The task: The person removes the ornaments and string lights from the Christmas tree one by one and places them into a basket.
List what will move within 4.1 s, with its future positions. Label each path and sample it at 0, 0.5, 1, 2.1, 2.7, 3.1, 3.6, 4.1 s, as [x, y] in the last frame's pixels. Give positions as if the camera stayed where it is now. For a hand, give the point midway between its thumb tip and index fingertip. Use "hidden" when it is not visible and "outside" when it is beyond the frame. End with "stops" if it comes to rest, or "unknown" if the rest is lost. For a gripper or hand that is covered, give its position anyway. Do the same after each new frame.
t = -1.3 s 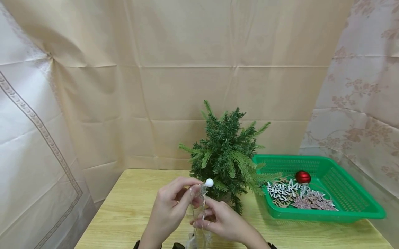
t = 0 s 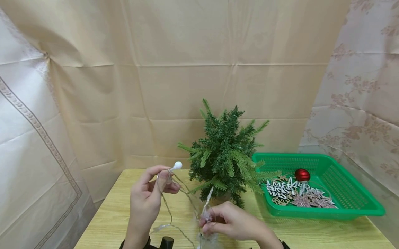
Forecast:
string lights with clear battery box: [199, 218] [218, 213] [235, 209] [279, 204] [291, 199] [295, 196] [324, 170] hidden
left hand: [171, 173] [172, 175] [182, 189] [238, 213] [260, 218] [275, 216] [287, 223] unknown
right hand: [204, 229] [227, 217] [248, 201] [292, 188] [302, 179] [308, 174] [341, 142] unknown

